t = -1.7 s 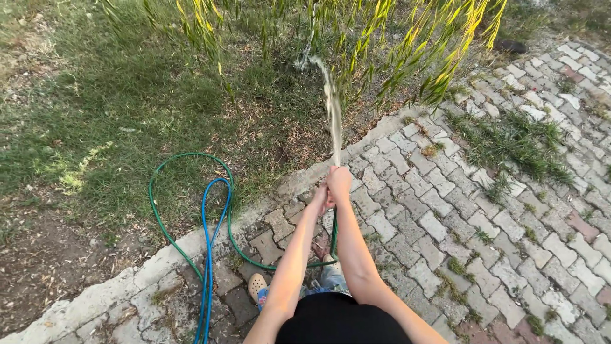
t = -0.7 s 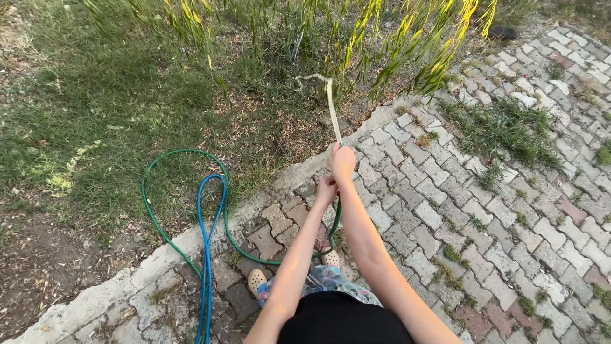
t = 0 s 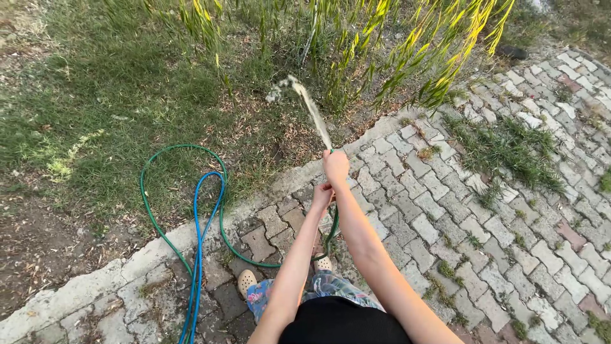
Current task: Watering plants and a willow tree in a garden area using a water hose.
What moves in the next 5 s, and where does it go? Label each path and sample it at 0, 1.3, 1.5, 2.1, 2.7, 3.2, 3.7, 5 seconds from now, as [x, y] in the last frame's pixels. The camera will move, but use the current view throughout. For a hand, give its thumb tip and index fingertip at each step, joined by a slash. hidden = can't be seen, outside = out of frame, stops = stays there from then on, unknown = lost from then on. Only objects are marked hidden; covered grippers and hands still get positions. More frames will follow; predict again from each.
green garden hose: [334, 226] [337, 218] [339, 216] [333, 217] [325, 233] [351, 238] [343, 243] [327, 249]
left hand: [337, 185]/[342, 184] [341, 179]/[344, 179] [342, 177]/[345, 176] [339, 181]/[341, 181] [330, 193]/[334, 192] [364, 205]/[366, 202] [352, 207]/[356, 206] [325, 204]/[329, 204]
right hand: [325, 149]/[331, 158] [332, 142]/[338, 154] [331, 142]/[337, 152] [329, 144]/[336, 155] [322, 156]/[328, 167] [362, 168]/[365, 180] [349, 171]/[354, 182] [317, 171]/[325, 180]

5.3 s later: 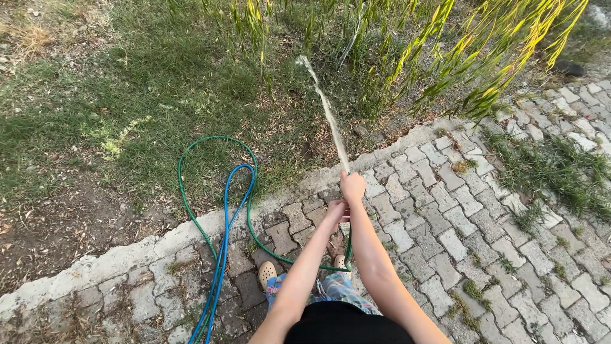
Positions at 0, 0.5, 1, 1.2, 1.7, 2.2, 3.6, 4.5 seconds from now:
green garden hose: [348, 246] [346, 245] [348, 244] [349, 240] [352, 234] [345, 239] [360, 230] [369, 236]
left hand: [349, 200]/[355, 201] [347, 198]/[352, 201] [350, 198]/[355, 200] [354, 197]/[359, 198] [356, 196]/[361, 196] [348, 197]/[353, 197] [352, 181]/[360, 188] [365, 178]/[376, 193]
right hand: [343, 169]/[349, 180] [342, 166]/[348, 177] [346, 166]/[352, 178] [352, 164]/[357, 175] [354, 162]/[360, 172] [346, 163]/[352, 175] [352, 162]/[361, 172] [367, 174]/[373, 185]

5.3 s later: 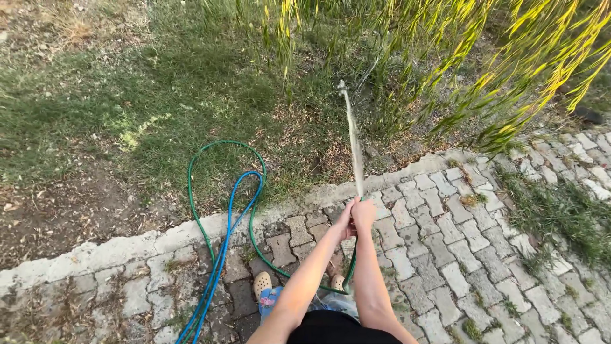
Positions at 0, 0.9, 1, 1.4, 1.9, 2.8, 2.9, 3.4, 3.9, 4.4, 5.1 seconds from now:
green garden hose: [352, 264] [359, 275] [365, 275] [374, 271] [367, 271] [355, 271] [356, 271] [339, 284] [313, 297] [347, 331] [356, 337]
left hand: [353, 196]/[361, 214] [371, 212]/[379, 230] [378, 213]/[385, 232] [385, 209]/[392, 227] [380, 209]/[388, 226] [365, 205]/[375, 219] [367, 205]/[378, 221] [353, 213]/[361, 231] [322, 216]/[340, 229] [350, 256]/[368, 271] [372, 275]/[383, 289]
right hand: [356, 195]/[360, 207] [377, 208]/[378, 219] [382, 210]/[383, 224] [389, 206]/[392, 218] [384, 205]/[386, 217] [370, 201]/[370, 214] [371, 202]/[373, 216] [358, 210]/[359, 223] [328, 211]/[331, 222] [355, 251]/[358, 262] [379, 268]/[378, 279]

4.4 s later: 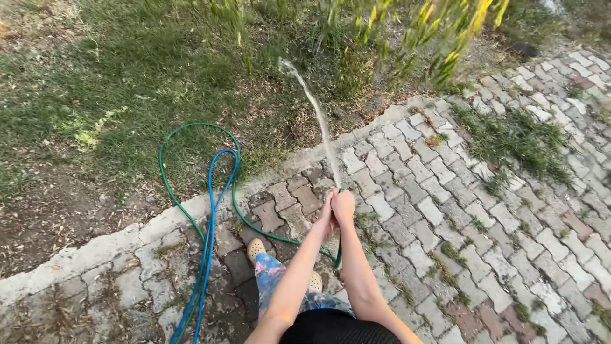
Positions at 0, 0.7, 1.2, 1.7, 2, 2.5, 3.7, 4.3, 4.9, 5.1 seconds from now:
green garden hose: [339, 256] [348, 259] [341, 277] [320, 277] [310, 266] [314, 256] [334, 275] [331, 257] [324, 286] [311, 290]
left hand: [331, 189]/[349, 201] [352, 200]/[365, 213] [343, 217]/[357, 231] [308, 209]/[327, 215] [298, 198]/[318, 207] [310, 189]/[328, 200] [340, 214]/[351, 227] [333, 198]/[345, 213] [320, 221]/[338, 234] [298, 222]/[317, 230]
right hand: [335, 186]/[340, 197] [358, 194]/[359, 206] [348, 213]/[349, 225] [312, 204]/[318, 215] [304, 192]/[309, 203] [316, 183]/[320, 195] [346, 210]/[348, 220] [339, 194]/[343, 204] [326, 215]/[332, 227] [305, 216]/[310, 225]

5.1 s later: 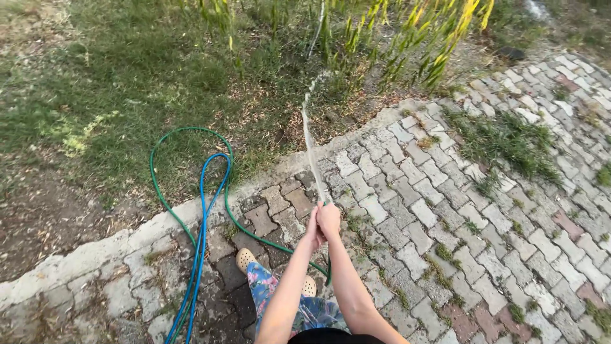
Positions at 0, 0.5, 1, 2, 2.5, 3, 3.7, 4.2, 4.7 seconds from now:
green garden hose: [328, 270] [324, 250] [329, 255] [331, 255] [326, 256] [343, 265] [327, 264] [345, 267] [321, 271]
left hand: [316, 205]/[333, 213] [318, 179]/[335, 190] [325, 185]/[343, 198] [327, 187]/[346, 199] [320, 188]/[338, 199] [348, 202]/[362, 219] [319, 194]/[334, 204] [349, 201]/[364, 217] [311, 199]/[330, 207]
right hand: [321, 200]/[325, 209] [322, 174]/[326, 186] [330, 180]/[334, 192] [333, 183]/[335, 195] [325, 184]/[329, 195] [353, 197]/[355, 210] [323, 190]/[329, 200] [355, 198]/[356, 211] [315, 195]/[320, 205]

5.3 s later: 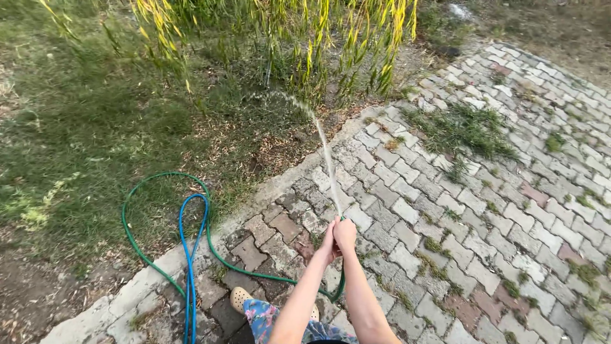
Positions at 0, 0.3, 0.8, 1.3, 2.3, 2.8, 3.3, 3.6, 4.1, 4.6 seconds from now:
green garden hose: [342, 282] [335, 286] [330, 290] [338, 286] [329, 278] [322, 283] [324, 281] [327, 283] [336, 287] [348, 293]
left hand: [332, 218]/[348, 229] [315, 221]/[334, 230] [313, 227]/[331, 235] [324, 222]/[341, 233] [314, 213]/[333, 222] [302, 216]/[320, 224] [306, 216]/[322, 223] [310, 218]/[326, 225] [328, 222]/[343, 232] [339, 229]/[352, 238]
right hand: [337, 214]/[341, 223] [318, 216]/[325, 226] [317, 223]/[322, 232] [327, 218]/[333, 228] [317, 208]/[322, 219] [305, 213]/[311, 223] [309, 211]/[315, 222] [315, 214]/[319, 225] [330, 218]/[334, 229] [341, 223]/[345, 234]

